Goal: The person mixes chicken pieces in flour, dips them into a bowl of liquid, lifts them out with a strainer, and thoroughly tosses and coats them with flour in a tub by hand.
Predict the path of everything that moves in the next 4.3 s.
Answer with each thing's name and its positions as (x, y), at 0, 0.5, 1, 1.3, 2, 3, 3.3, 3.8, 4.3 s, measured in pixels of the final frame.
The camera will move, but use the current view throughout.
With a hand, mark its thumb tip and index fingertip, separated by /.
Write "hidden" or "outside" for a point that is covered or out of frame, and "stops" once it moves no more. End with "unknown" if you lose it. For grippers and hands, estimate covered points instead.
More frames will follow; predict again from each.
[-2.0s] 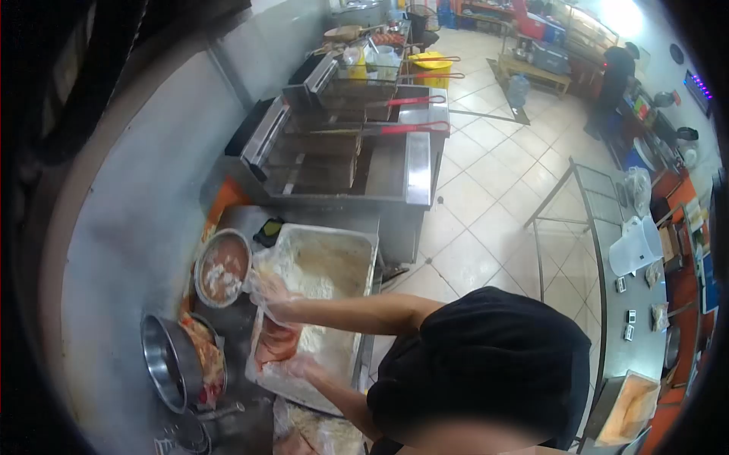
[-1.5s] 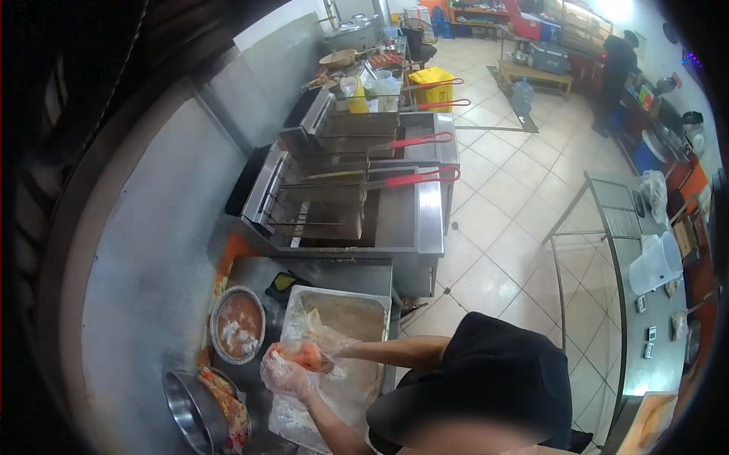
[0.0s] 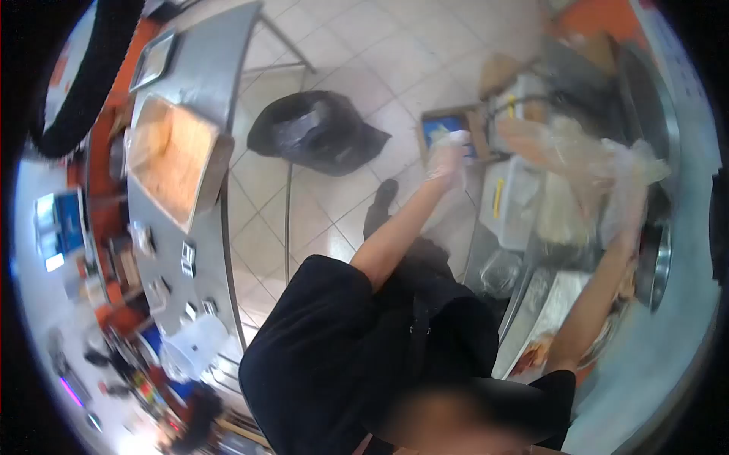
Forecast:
clear plastic bag: (564, 149) (276, 110) (315, 121) hidden hidden hidden hidden hidden hidden
batch of red marinated chicken pieces: (533, 355) (533, 355) (533, 355) (548, 343) (522, 342) stops
left hand: (457, 144)/(461, 144) (304, 148)/(301, 146) (373, 117)/(365, 111) (580, 236)/(585, 226) (571, 323)/(580, 315) (571, 294)/(576, 289) (568, 291)/(573, 285) (574, 294)/(578, 289) (576, 295)/(578, 287)
right hand: (624, 154)/(608, 146) (291, 99)/(297, 93) (536, 156)/(529, 144) (561, 335)/(562, 332) (548, 349)/(548, 347) (586, 349)/(583, 357) (587, 344)/(582, 356) (582, 349)/(579, 353) (581, 351)/(579, 354)

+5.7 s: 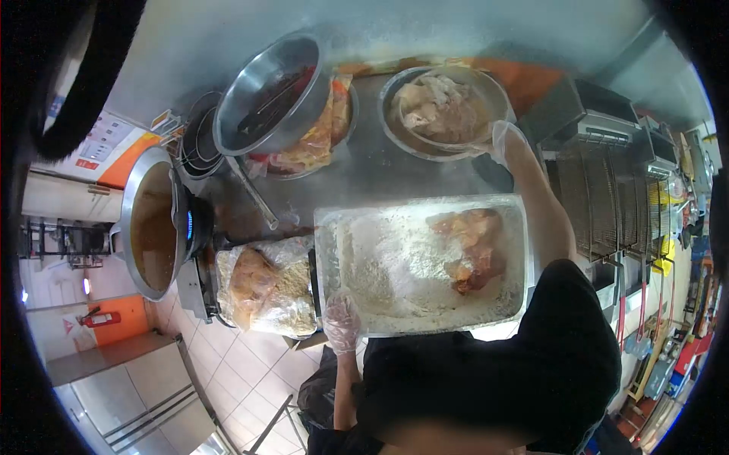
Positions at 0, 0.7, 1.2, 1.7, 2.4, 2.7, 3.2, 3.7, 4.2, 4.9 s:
round metal mesh strainer: (452, 108) (459, 104) (449, 109) (457, 98) (454, 104) (445, 103) (440, 241) (364, 318) (451, 148) (439, 129)
batch of pale battered chicken pieces: (441, 109) (451, 97) (436, 101) (445, 92) (449, 104) (442, 102) (443, 249) (344, 311) (344, 311) (371, 260)
left hand: (352, 307)/(344, 297) (353, 313)/(340, 301) (345, 301)/(338, 291) (344, 291)/(337, 279) (351, 312)/(346, 301) (353, 307)/(346, 297) (352, 314)/(350, 304) (339, 321)/(338, 308) (401, 303)/(397, 301) (389, 295)/(384, 297)
right hand: (486, 127)/(479, 123) (477, 138)/(470, 131) (449, 133)/(443, 125) (453, 127)/(447, 122) (472, 125)/(465, 123) (489, 133)/(480, 131) (490, 183)/(489, 164) (377, 261)/(368, 245) (495, 123)/(507, 103) (459, 170)/(460, 163)

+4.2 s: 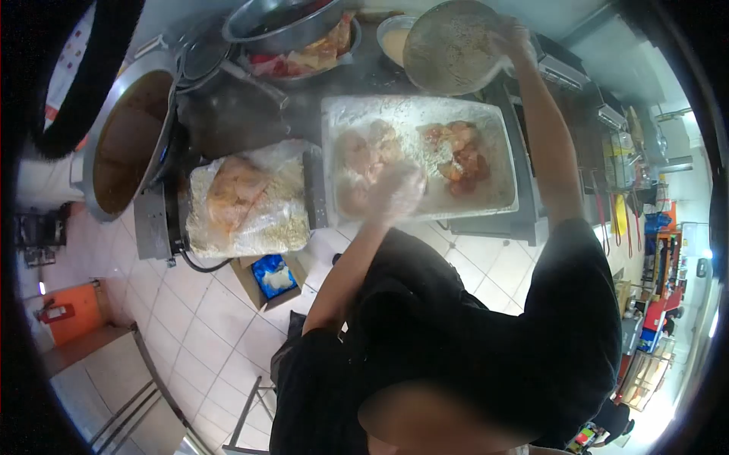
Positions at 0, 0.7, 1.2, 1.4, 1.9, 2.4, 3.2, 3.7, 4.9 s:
round metal mesh strainer: (454, 48) (434, 48) stops
batch of red marinated chicken pieces: (458, 156) (458, 156) (458, 156) (458, 156) (450, 158) (433, 170) (439, 157) (439, 168) (434, 166)
left hand: (413, 182)/(408, 182) (388, 195)/(382, 199) (410, 190)/(402, 191) (413, 192)/(402, 192) (442, 152)/(439, 142) (414, 130)/(411, 132) (440, 153)/(432, 146) (433, 128)/(433, 140) (414, 120)/(406, 131)
right hand: (486, 35)/(493, 26) (452, 76)/(451, 75) (407, 182)/(408, 182) (417, 194)/(417, 193) (471, 157)/(468, 154) (461, 131)/(460, 128) (461, 155)/(452, 148) (469, 148)/(464, 142) (470, 135)/(465, 130)

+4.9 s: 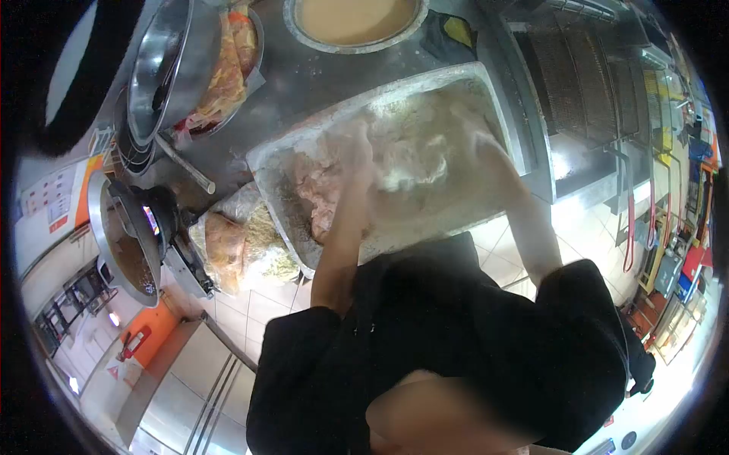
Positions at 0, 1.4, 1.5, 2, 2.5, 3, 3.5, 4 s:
batch of red marinated chicken pieces: (412, 157) (422, 158) (422, 168) (405, 148) (416, 159) (417, 160) (404, 154) (392, 155)
left hand: (364, 123)/(364, 128) (387, 136)/(384, 132) (397, 150)/(395, 145) (378, 129)/(377, 126) (397, 146)/(392, 147) (383, 159)/(367, 146) (381, 149)/(378, 148) (340, 166)/(339, 152)
right hand: (440, 136)/(436, 122) (447, 149)/(444, 136) (450, 160)/(447, 146) (437, 135)/(437, 115) (446, 157)/(447, 133) (450, 147)/(452, 132) (420, 147)/(418, 131) (411, 147)/(411, 133)

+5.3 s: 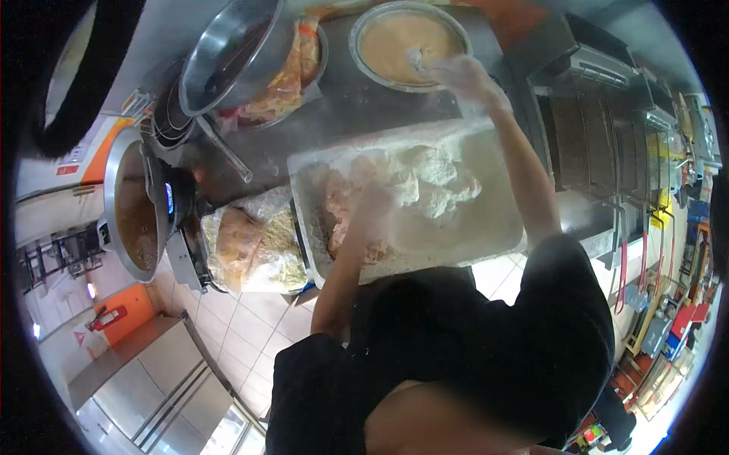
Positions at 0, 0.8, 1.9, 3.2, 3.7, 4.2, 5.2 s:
batch of red marinated chicken pieces: (431, 180) (431, 193) (430, 192) (439, 179) (431, 186) (435, 187) (447, 187)
left hand: (399, 187)/(399, 183) (391, 198)/(393, 185) (404, 220)/(410, 209) (404, 196)/(401, 196) (410, 195)/(408, 194) (402, 186)/(402, 184) (425, 177)/(423, 162)
right hand: (444, 78)/(429, 71) (433, 205)/(430, 199) (447, 192)/(434, 188) (462, 151)/(458, 141) (471, 203)/(469, 193) (473, 188)/(478, 175) (473, 173)/(476, 159)

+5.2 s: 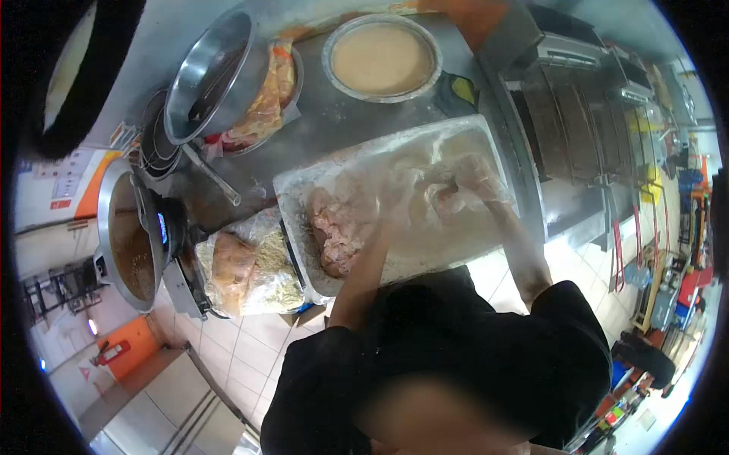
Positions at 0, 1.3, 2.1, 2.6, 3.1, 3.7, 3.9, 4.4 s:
batch of red marinated chicken pieces: (431, 191) (417, 195) (423, 183) (431, 204) (390, 62) (389, 71) stops
left hand: (409, 184)/(405, 169) (412, 182)/(408, 188) (409, 177)/(407, 161) (401, 192)/(396, 184) (426, 218)/(423, 215) (408, 199)/(404, 192) (405, 222)/(398, 219) (421, 227)/(424, 210)
right hand: (454, 174)/(456, 160) (446, 205)/(449, 202) (435, 176)/(433, 166) (445, 197)/(447, 185) (402, 65)/(403, 55) (446, 178)/(440, 169) (443, 198)/(441, 186) (445, 210)/(443, 193)

